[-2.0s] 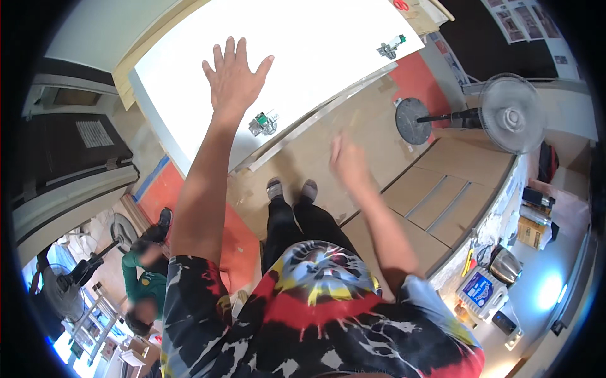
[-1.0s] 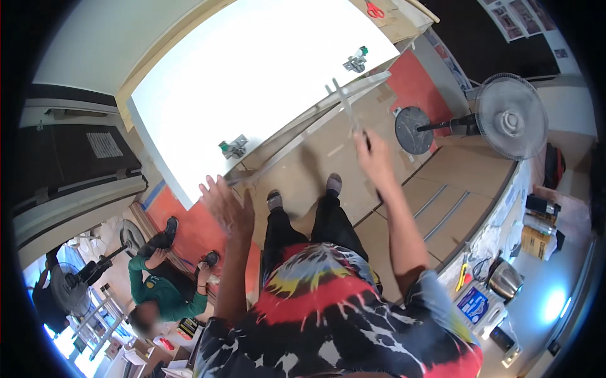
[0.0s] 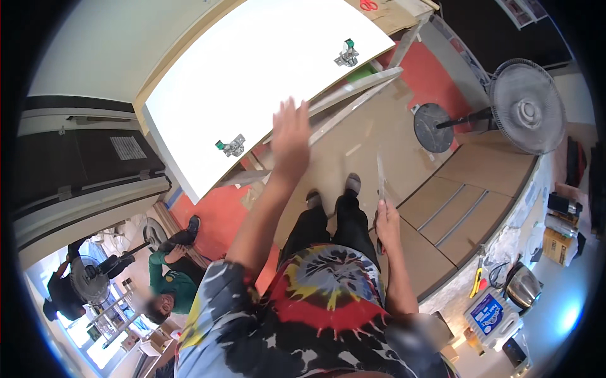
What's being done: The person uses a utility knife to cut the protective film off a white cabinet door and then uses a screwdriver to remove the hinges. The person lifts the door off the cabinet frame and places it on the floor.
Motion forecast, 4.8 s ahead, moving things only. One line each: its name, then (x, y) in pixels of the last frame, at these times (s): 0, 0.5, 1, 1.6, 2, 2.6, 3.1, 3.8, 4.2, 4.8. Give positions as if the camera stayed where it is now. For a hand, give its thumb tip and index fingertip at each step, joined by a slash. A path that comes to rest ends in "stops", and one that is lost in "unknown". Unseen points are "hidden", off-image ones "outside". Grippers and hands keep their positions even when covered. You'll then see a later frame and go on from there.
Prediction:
metal file with red and black handle: (382, 189) (327, 122) (323, 132) (341, 81) (325, 116) (347, 75) (334, 129) (322, 131) (323, 133) (320, 129)
left hand: (303, 126)/(299, 100) (268, 111)/(262, 100) (269, 72)/(246, 62) (272, 72)/(250, 62) stops
right hand: (381, 203)/(376, 208) (334, 147)/(337, 153) (332, 134)/(335, 136) (341, 109)/(345, 111) (333, 129)/(338, 133) (348, 101)/(353, 102) (343, 131)/(349, 134) (334, 134)/(340, 139) stops

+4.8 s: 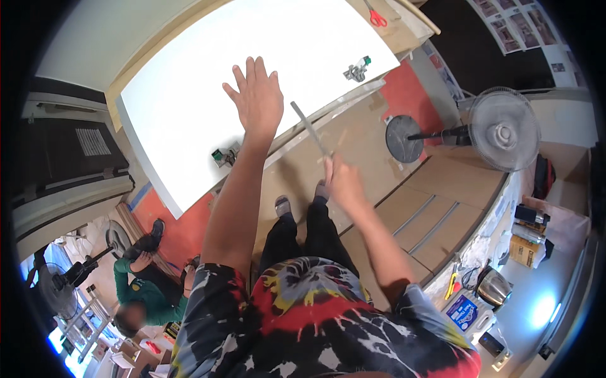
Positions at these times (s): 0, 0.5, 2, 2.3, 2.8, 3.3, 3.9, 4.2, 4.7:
metal file with red and black handle: (317, 142) (334, 101) (409, 175) (399, 164) (386, 155) (339, 124) (341, 103) (349, 106) (345, 124)
left hand: (272, 75)/(255, 60) (260, 76)/(246, 58) (383, 140)/(373, 115) (412, 161)/(407, 161) (304, 64)/(288, 47) (329, 18)/outside (324, 19)/outside stops
right hand: (328, 146)/(334, 152) (324, 149)/(329, 155) (408, 182)/(397, 192) (406, 189)/(393, 211) (381, 169)/(373, 173) (346, 132)/(344, 134) (342, 123)/(343, 130) (349, 120)/(348, 129) (350, 130)/(352, 138)

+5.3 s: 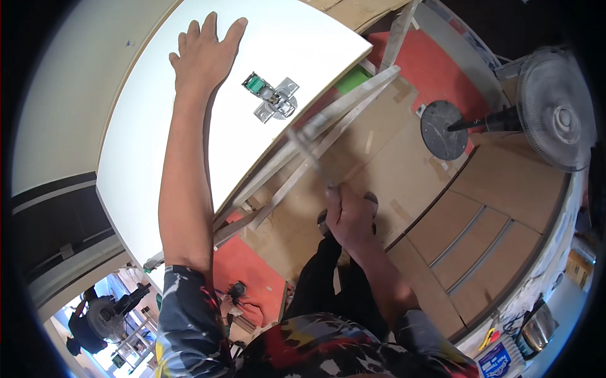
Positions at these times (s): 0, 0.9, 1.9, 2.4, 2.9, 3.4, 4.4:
metal file with red and black handle: (322, 172) (317, 166) (310, 150) (315, 170) (344, 104) (338, 142) (362, 124)
right hand: (331, 180)/(337, 187) (322, 178)/(332, 186) (320, 177)/(331, 184) (328, 181)/(339, 187) (343, 150)/(349, 160) (346, 147)/(353, 155) (372, 122)/(372, 131)

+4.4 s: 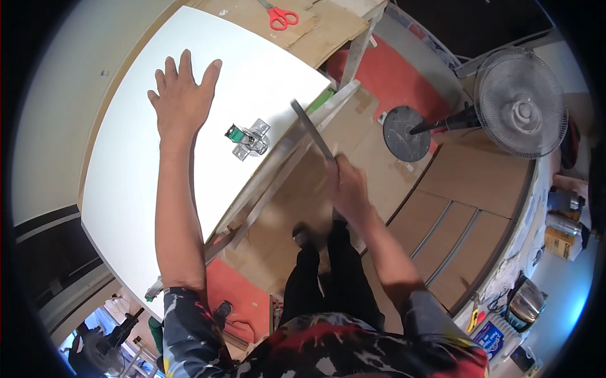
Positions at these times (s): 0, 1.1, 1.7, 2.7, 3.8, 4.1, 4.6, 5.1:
metal file with red and black handle: (322, 146) (324, 103) (325, 148) hidden (379, 97) (402, 234) (314, 193) (166, 111)
right hand: (330, 143)/(331, 151) (332, 118)/(336, 121) (335, 156)/(338, 158) (349, 158)/(353, 167) (375, 137)/(368, 147) (391, 257)/(371, 250) (479, 304)/(488, 298) (484, 299)/(489, 295)

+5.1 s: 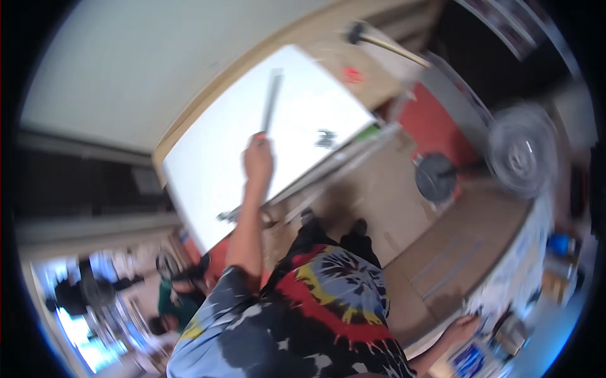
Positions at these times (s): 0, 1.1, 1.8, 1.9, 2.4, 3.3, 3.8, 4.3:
metal file with red and black handle: (268, 117) (238, 120) (252, 116) (251, 115) (253, 115) (256, 113) (254, 115) (256, 110)
yellow utility knife: hidden (374, 174) (372, 148) (371, 150) (308, 194) (303, 196) (333, 175) hidden
left hand: (267, 142)/(263, 138) (232, 135)/(228, 136) (239, 133)/(234, 133) (239, 133)/(234, 132) (239, 132)/(235, 130) (241, 132)/(240, 129) (239, 134)/(237, 130) (242, 128)/(240, 123)
right hand: (472, 314)/(478, 313) (382, 160)/(385, 160) (384, 123)/(390, 124) (382, 125)/(387, 126) (312, 182)/(313, 179) (304, 185)/(307, 182) (332, 163)/(337, 162) (245, 229)/(247, 227)

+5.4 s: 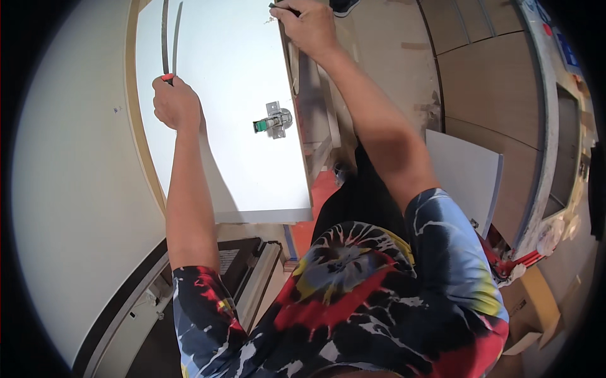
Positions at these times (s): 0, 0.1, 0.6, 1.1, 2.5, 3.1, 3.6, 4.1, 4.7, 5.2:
metal file with red and black handle: (165, 52) (165, 56) (173, 54) (173, 53) (168, 71) (166, 59) stops
yellow utility knife: (290, 11) (290, 40) (289, 13) (351, 195) (355, 46) outside stops
left hand: (175, 81)/(169, 83) (176, 83)/(170, 85) (178, 79)/(175, 80) (177, 81)/(176, 82) (173, 93)/(165, 100) (181, 77)/(164, 79) (257, 10)/(251, 1) (259, 4)/outside outside outside
right hand: (276, 16)/(278, 14) (279, 46)/(280, 42) (276, 24)/(279, 20) (323, 201)/(316, 196) (335, 20)/(331, 25) outside (288, 2)/outside outside stops

